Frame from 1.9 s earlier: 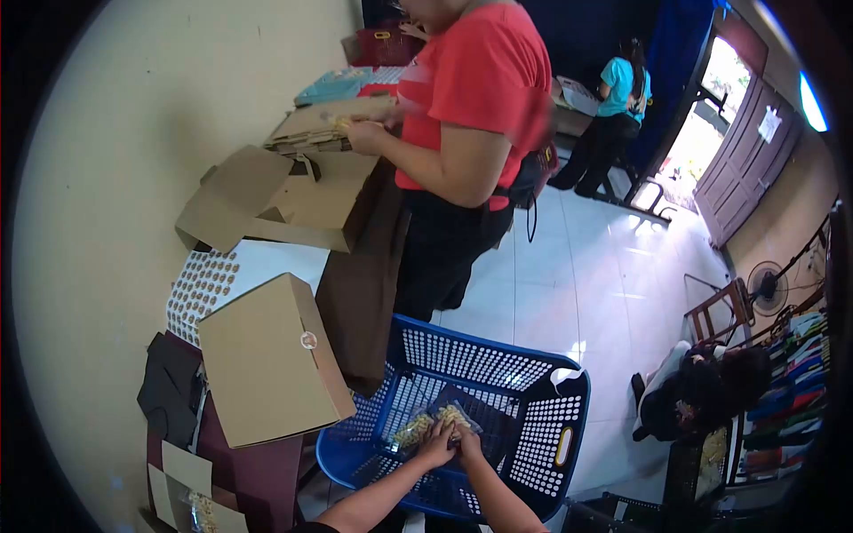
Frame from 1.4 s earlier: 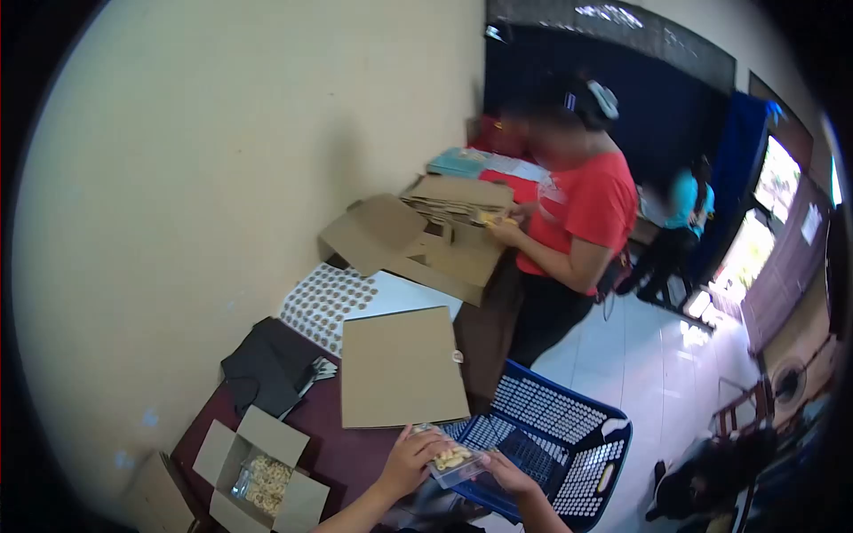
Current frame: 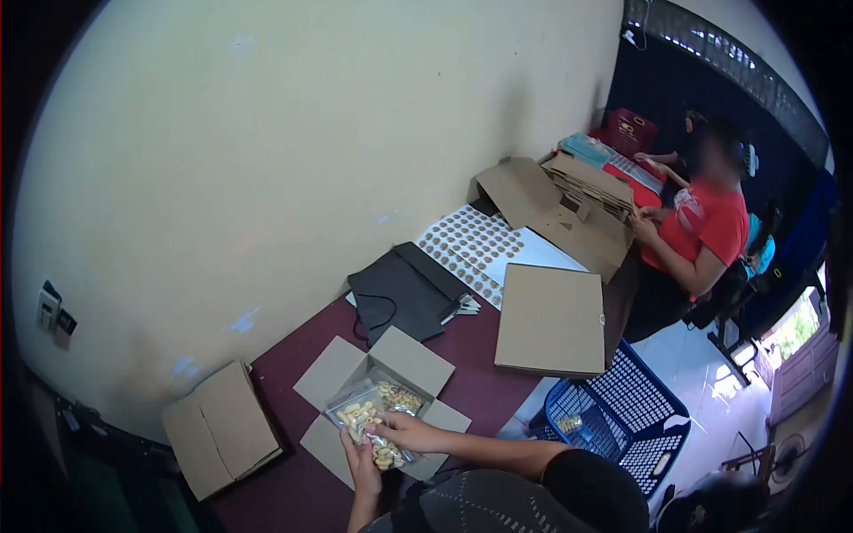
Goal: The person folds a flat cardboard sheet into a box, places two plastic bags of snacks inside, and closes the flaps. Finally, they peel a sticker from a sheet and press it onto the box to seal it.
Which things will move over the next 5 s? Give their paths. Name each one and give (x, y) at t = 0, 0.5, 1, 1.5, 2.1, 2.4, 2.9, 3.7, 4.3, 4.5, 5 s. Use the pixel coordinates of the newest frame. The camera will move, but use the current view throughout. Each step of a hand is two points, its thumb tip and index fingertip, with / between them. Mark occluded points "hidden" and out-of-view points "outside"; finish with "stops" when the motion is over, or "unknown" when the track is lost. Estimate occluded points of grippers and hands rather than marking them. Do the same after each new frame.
clear zip bag of cashews: (369, 426) (380, 423) (390, 436) (408, 438) (419, 455) (436, 464) (398, 430) (396, 479) (377, 466) (379, 467) (378, 441)
left hand: (365, 438)/(354, 420) (366, 429)/(359, 415) (369, 443)/(372, 425) (400, 448)/(388, 428) (408, 448)/(394, 433) (402, 445)/(403, 443) (415, 455)/(398, 429) (389, 484)/(392, 474) (355, 470)/(362, 467) (352, 474)/(363, 469) (372, 460)/(346, 432)
right hand: (371, 429)/(365, 427) (380, 423)/(378, 424) (396, 430)/(386, 436) (406, 440)/(402, 442) (416, 433)/(412, 429) (429, 430)/(432, 428) (413, 440)/(405, 425) (414, 469)/(398, 467) (390, 455)/(372, 454) (393, 460)/(378, 455) (392, 430)/(382, 420)

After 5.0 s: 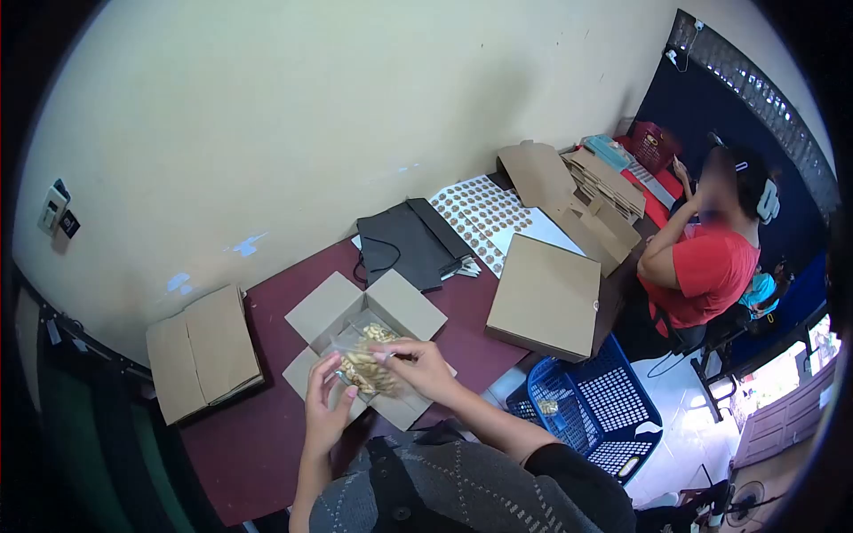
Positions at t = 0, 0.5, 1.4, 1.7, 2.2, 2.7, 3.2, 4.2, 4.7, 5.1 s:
clear zip bag of cashews: (365, 369) (366, 368) (381, 391) (377, 399) (377, 365) (375, 358) (418, 292) (368, 345) (359, 347) (359, 347)
left hand: (356, 388)/(335, 355) (386, 386)/(356, 347) (364, 369)/(367, 373) (357, 373)/(362, 367) (361, 372)/(355, 346) (366, 366)/(362, 350) (330, 356)/(324, 336) (381, 372)/(377, 351) (457, 374)/(464, 357) (549, 388)/(556, 378)
right hand: (381, 359)/(373, 349) (378, 367)/(370, 351) (380, 365)/(372, 361) (388, 366)/(373, 367) (397, 337)/(384, 332) (377, 361)/(373, 357) (424, 282)/(414, 282) (410, 357)/(410, 337) (501, 395)/(503, 383) (559, 418)/(562, 408)

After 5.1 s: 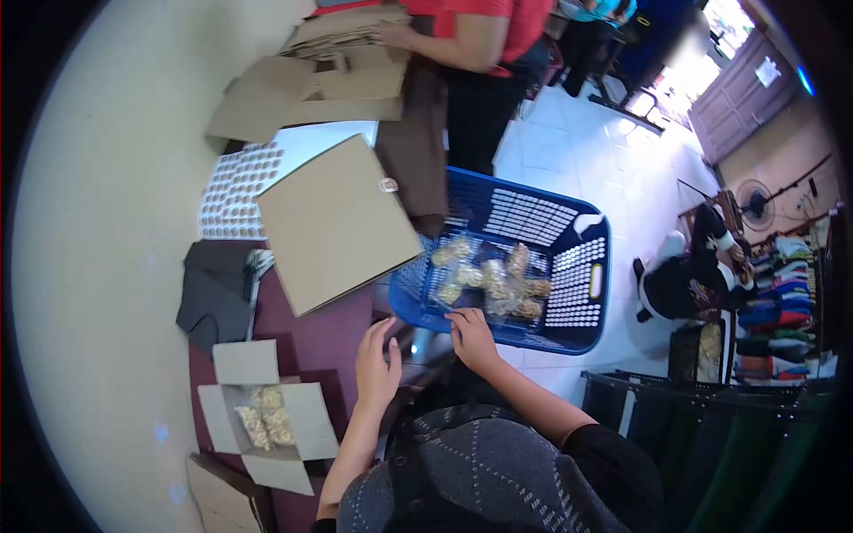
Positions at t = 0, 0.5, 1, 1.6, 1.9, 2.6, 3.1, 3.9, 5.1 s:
clear zip bag of cashews: (517, 260) (517, 260) (517, 260) (514, 267) (517, 267) (321, 387) (254, 467) (234, 465) (259, 471)
left hand: (394, 342)/(392, 323) (504, 286)/(507, 276) (494, 288)/(503, 284) (506, 291)/(505, 277) (510, 279)/(512, 259) (302, 413)/(274, 387) (242, 483)/(239, 467) (224, 479)/(222, 462) (271, 496)/(233, 467)
right hand: (456, 329)/(451, 317) (533, 305)/(532, 294) (513, 300)/(515, 292) (516, 277)/(512, 278) (523, 269)/(515, 270) (336, 392)/(328, 371) (256, 478)/(256, 463) (216, 471)/(216, 464) (226, 479)/(217, 457)

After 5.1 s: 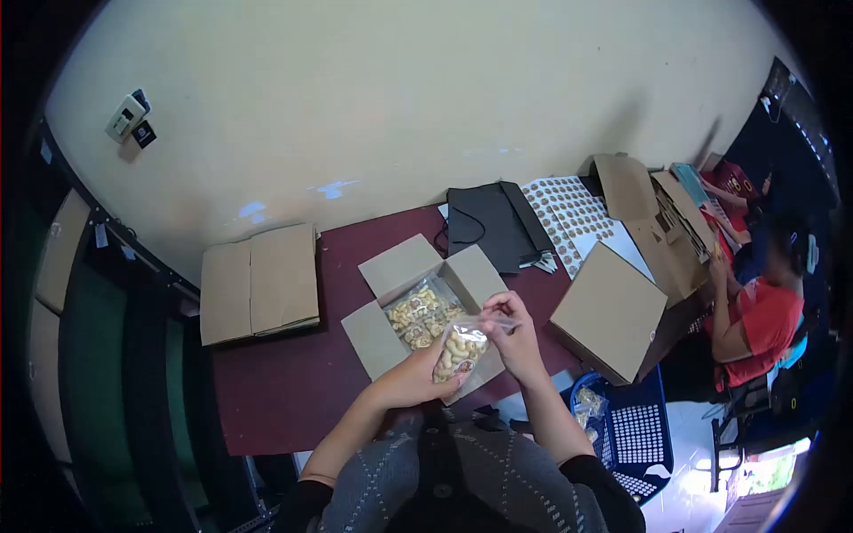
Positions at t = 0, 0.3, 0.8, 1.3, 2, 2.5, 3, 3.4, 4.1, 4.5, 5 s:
clear zip bag of cashews: (462, 350) (449, 377) (467, 343) (446, 360) (442, 341) (434, 318) (422, 315) (427, 310) (409, 307) stops
clear zip bag of cashews: hidden hidden hidden hidden hidden hidden hidden hidden hidden (596, 471) (574, 469)
left hand: (466, 377)/(459, 323) (456, 353)/(446, 332) (466, 371)/(462, 320) (448, 361)/(450, 355) (442, 359)/(434, 322) (421, 312)/(416, 285) (422, 344)/(423, 329) (445, 348)/(443, 332) (583, 416)/(599, 408) (590, 463)/(596, 462) (563, 469)/(551, 472)
right hand: (475, 326)/(484, 307) (469, 351)/(465, 349) (500, 351)/(500, 329) (464, 357)/(465, 352) (470, 309)/(458, 307) (457, 311)/(471, 294) (442, 338)/(441, 318) (489, 353)/(484, 346) (617, 458)/(620, 453) (584, 490)/(582, 486) (565, 472)/(567, 478)

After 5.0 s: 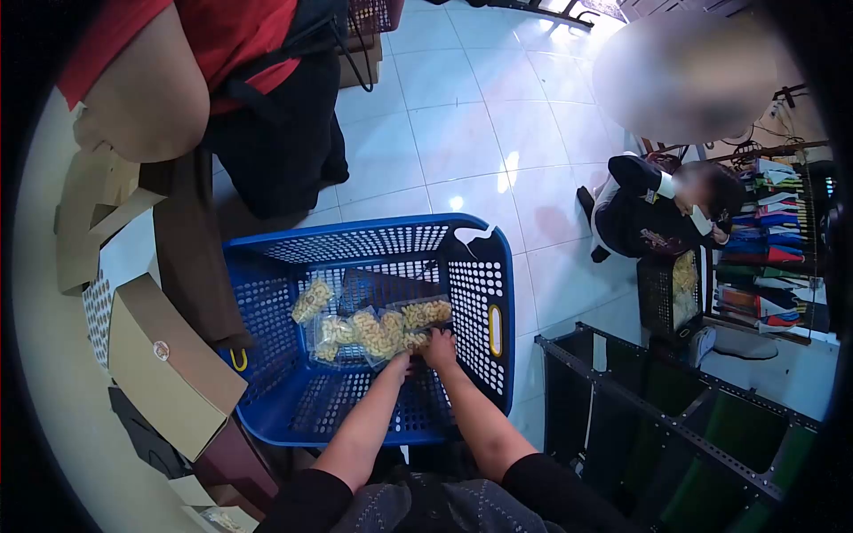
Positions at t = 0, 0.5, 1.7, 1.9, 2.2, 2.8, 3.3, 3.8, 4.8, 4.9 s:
clear zip bag of cashews: (416, 341) (401, 353) outside outside outside outside outside outside outside outside
left hand: (414, 347)/(417, 353) (412, 361)/(409, 350) outside outside outside outside outside outside outside outside
right hand: (419, 347)/(434, 332) (421, 375)/(420, 370) outside outside outside outside outside outside outside outside

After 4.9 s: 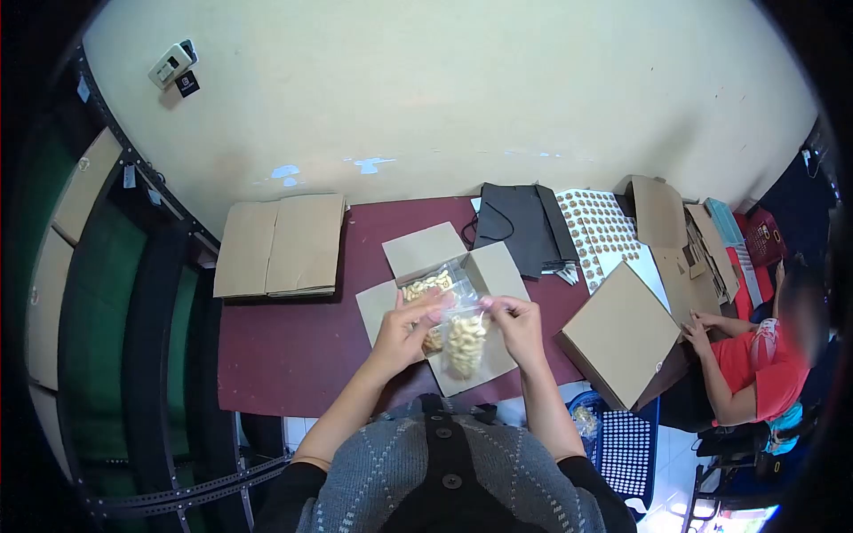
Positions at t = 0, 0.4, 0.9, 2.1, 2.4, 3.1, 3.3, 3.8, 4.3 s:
small cardboard box with four flaps: (444, 304) (444, 304) (444, 304) (457, 303) (450, 293) (428, 317) (442, 339) stops
clear zip bag of cashews: (464, 338) (461, 316) (438, 311) (458, 297) (458, 297) hidden hidden hidden hidden
left hand: (443, 321)/(448, 303) (453, 334)/(456, 311) (414, 317)/(393, 289) (419, 371)/(440, 340) (417, 350)/(426, 332) (387, 307)/(404, 284) (417, 310)/(437, 297) (458, 346)/(468, 320) (467, 346)/(474, 305)
right hand: (490, 303)/(483, 301) (507, 289)/(504, 276) (463, 318)/(463, 299) (497, 324)/(494, 321) (509, 310)/(500, 310) (421, 377)/(411, 363) (423, 372)/(411, 365) (520, 321)/(521, 312) (497, 315)/(500, 314)

